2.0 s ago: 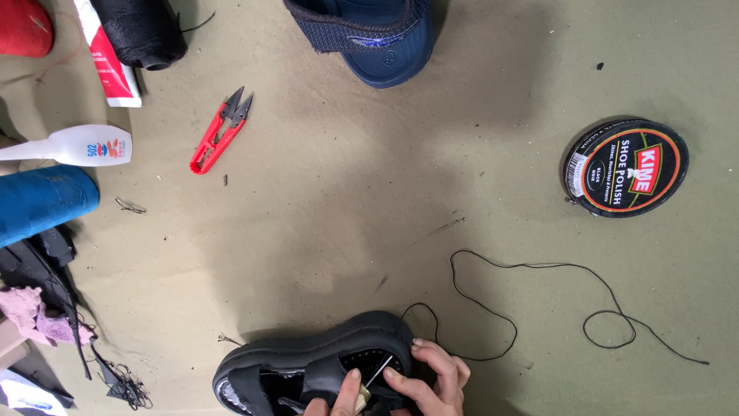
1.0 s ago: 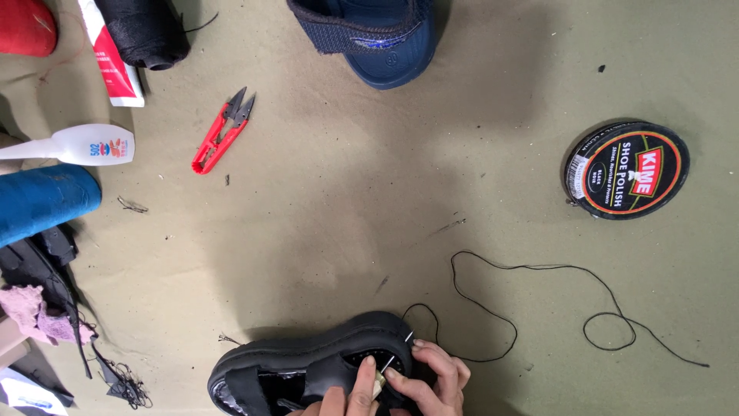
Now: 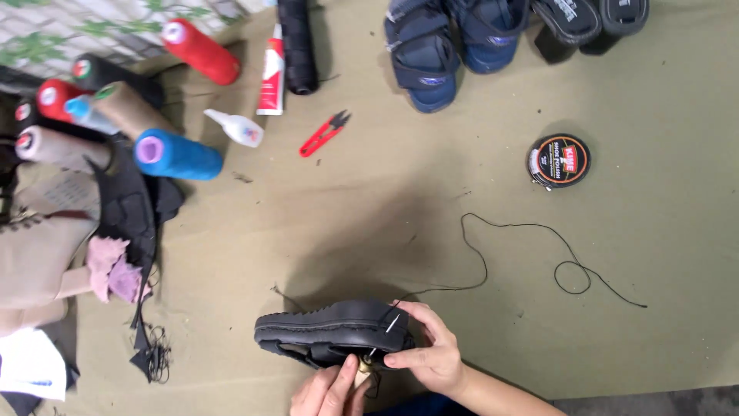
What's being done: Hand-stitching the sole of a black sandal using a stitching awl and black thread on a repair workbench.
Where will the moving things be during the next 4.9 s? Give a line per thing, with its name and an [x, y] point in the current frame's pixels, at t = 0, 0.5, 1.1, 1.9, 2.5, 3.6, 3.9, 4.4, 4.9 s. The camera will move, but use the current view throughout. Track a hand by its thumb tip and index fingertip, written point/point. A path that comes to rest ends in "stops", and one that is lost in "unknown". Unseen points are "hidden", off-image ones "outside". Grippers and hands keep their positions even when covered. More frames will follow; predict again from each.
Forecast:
black thick-soled sandal: [333, 332] [325, 364] [327, 355] [313, 342] [311, 338] [307, 333] [309, 334] [315, 329] [318, 325]
wooden-handled stitching awl: [364, 369] [375, 395] [385, 382] [349, 380] [348, 373] [348, 362] [357, 364] [363, 358] [363, 358]
long black stitching thread: [502, 225] [502, 225] [502, 225] [465, 250] [441, 264] [572, 226] [509, 222] [453, 276] [439, 280]
left hand: [367, 372]/[350, 356] [376, 403]/[360, 392] [384, 391]/[372, 376] [349, 399]/[340, 363] [347, 393]/[342, 355] [348, 386]/[338, 346] [356, 383]/[347, 350] [363, 375]/[352, 344] [346, 362]/[368, 357]
right hand: [393, 351]/[387, 361] [396, 378]/[395, 378] [427, 345]/[434, 263] [472, 249]/[453, 264] [415, 271]/[407, 263] [647, 184]/[626, 191] [534, 187]/[534, 186] [425, 278]/[427, 267] [423, 296]/[420, 269]

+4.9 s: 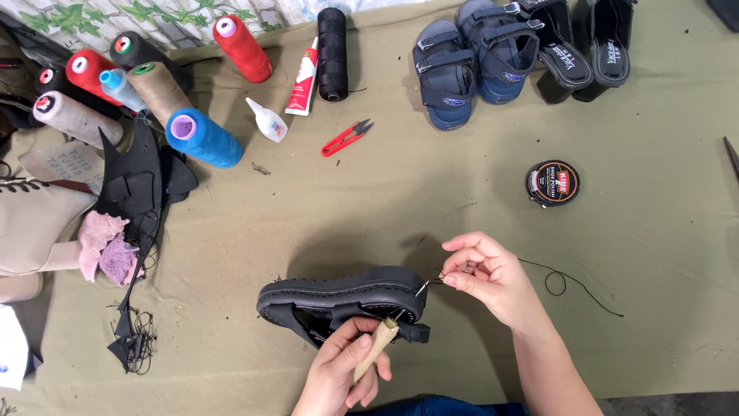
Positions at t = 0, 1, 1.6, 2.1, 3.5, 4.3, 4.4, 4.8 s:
black thick-soled sandal: [342, 302] [340, 305] [343, 309] [344, 307] [354, 245] [300, 255] [299, 251] [300, 247]
wooden-handled stitching awl: [383, 335] [386, 339] [396, 342] [395, 341] [384, 263] [335, 259] [333, 251] [330, 249]
long black stitching thread: [445, 278] [436, 270] [438, 283] [440, 281] [523, 256] [468, 265] [462, 261] [464, 258]
left hand: [369, 336]/[387, 336] [384, 352]/[394, 336] [390, 356]/[405, 336] [391, 352]/[407, 335] [374, 273]/[404, 257] [328, 271]/[354, 251] [331, 263]/[348, 242] [327, 267]/[335, 238]
right hand: [446, 277]/[445, 252] [438, 269]/[436, 238] [439, 284]/[432, 253] [442, 281]/[437, 243] [407, 236]/[411, 184] [352, 230]/[354, 182] [351, 222]/[351, 177] [344, 217]/[347, 173]

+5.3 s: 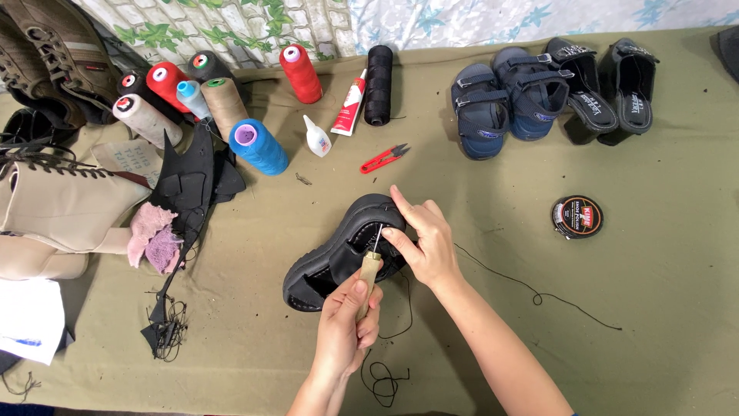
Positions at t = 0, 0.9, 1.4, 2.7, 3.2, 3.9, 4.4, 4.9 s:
black thick-soled sandal: [344, 252] [347, 252] [355, 235] [405, 267] [406, 273] [406, 273] [404, 270] [396, 278]
wooden-handled stitching awl: [371, 268] [378, 272] [374, 276] [405, 304] [335, 266] [335, 270] [366, 244] [362, 252]
long black stitching thread: [497, 274] [502, 274] [498, 265] [522, 265] [516, 296] [504, 282] [526, 276] [594, 348]
left hand: [360, 281]/[382, 264] [384, 296]/[367, 264] [366, 294]/[386, 267] [395, 320]/[400, 297] [334, 282]/[328, 259] [343, 277]/[328, 264] [367, 253]/[362, 244] [361, 258]/[357, 254]
right hand: [387, 229]/[392, 190] [395, 230]/[402, 191] [391, 222]/[398, 179] [459, 281]/[476, 272] [511, 316]/[498, 281] [503, 265]/[506, 255] [543, 277]/[547, 278] [735, 361]/[728, 346]

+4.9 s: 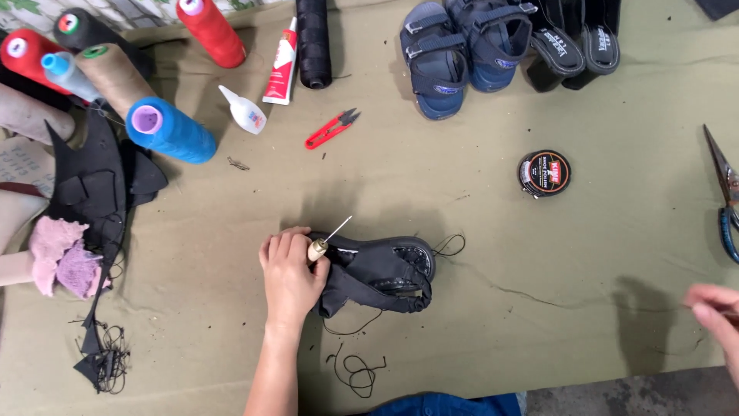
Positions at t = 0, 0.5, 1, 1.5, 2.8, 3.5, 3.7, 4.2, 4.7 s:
black thick-soled sandal: [360, 270] [359, 270] [360, 271] [360, 272] [371, 292] [377, 276] [376, 274] [363, 274] [363, 276]
wooden-handled stitching awl: [318, 248] [319, 246] [319, 245] [318, 245] [275, 272] [376, 259] [378, 242] [356, 249] [356, 246]
long black stitching thread: [566, 305] [585, 286] [585, 286] [497, 284] [505, 309] [466, 255] [471, 260] [465, 246] [489, 283]
left hand: [318, 255]/[311, 252] [319, 255]/[313, 251] [317, 253]/[313, 250] [317, 255]/[311, 253] [289, 267]/[319, 269] [371, 268]/[390, 236] [375, 248]/[381, 220] [356, 249]/[356, 230] [358, 248]/[353, 231]
right hand: [697, 304]/[690, 289] [421, 255]/[422, 257] [420, 261]/[426, 261] [440, 264]/[459, 259] [356, 100]/[319, 75] [468, 262]/[472, 254] [476, 262]/[482, 267] [500, 239]/[475, 241] [550, 254]/[535, 272]

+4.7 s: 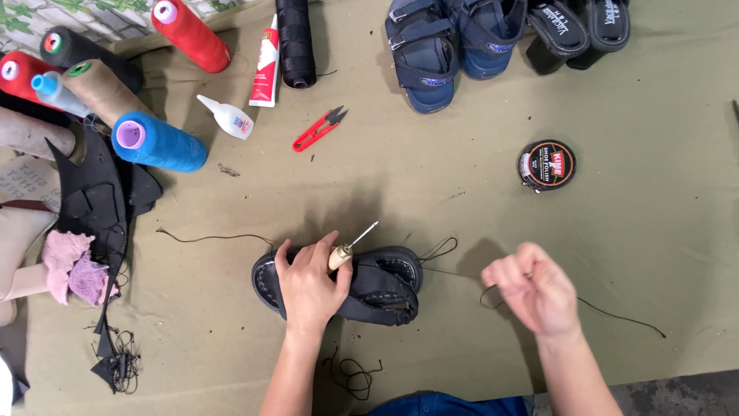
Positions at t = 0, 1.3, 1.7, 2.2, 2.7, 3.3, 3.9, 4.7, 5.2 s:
black thick-soled sandal: [349, 285] [351, 286] [354, 285] [343, 306] [293, 337] [273, 347] [261, 338] [262, 250] [266, 246]
wooden-handled stitching awl: [339, 255] [336, 256] [333, 258] [280, 277] [304, 203] [431, 189] stops
long black stitching thread: [485, 287] [544, 267] [547, 259] [525, 261] [525, 261] [525, 261] [493, 270] [499, 267] [485, 271]
left hand: [343, 257]/[338, 239] [340, 253]/[334, 241] [347, 254]/[340, 257] [297, 267]/[306, 270] [284, 222]/[279, 201] [259, 406]/[265, 380] outside [284, 256]/[286, 277] [282, 252]/[292, 262]
right hand: [544, 261]/[528, 279] [727, 262]/[698, 280] [589, 247]/[588, 248] [377, 335]/[393, 265] [335, 367]/[322, 302] [312, 390]/[289, 353] [301, 384]/[311, 357] [347, 265]/[382, 275] [368, 280]/[376, 297]

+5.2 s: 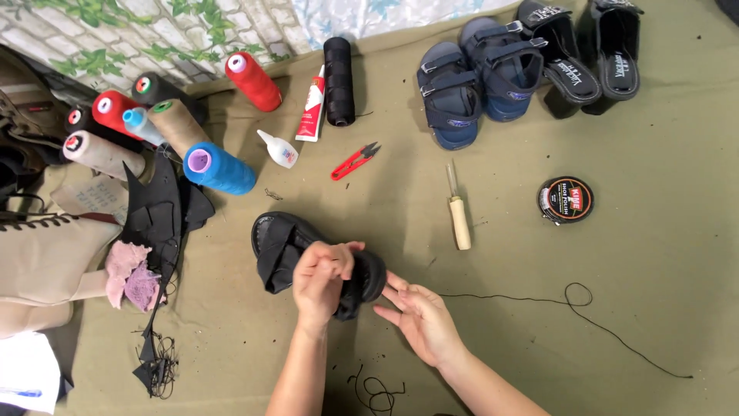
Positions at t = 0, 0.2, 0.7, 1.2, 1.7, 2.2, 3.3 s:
black thick-soled sandal: [312, 257] [330, 269] [304, 293] [292, 273] [292, 276] [294, 276] [289, 282]
long black stitching thread: [508, 297] [504, 297] [474, 311] [460, 304] [454, 308] [446, 309] [440, 320]
left hand: [328, 260]/[335, 270] [280, 278]/[288, 277] [236, 289]/[245, 300] [238, 270]/[242, 281] [235, 275]/[241, 288] [239, 277]/[243, 291] [250, 299]/[256, 299]
right hand: [398, 295]/[405, 311] [400, 306]/[413, 329] [395, 327]/[409, 354] [380, 302]/[398, 328] [380, 306]/[401, 328] [379, 306]/[400, 330] [329, 321]/[334, 274]

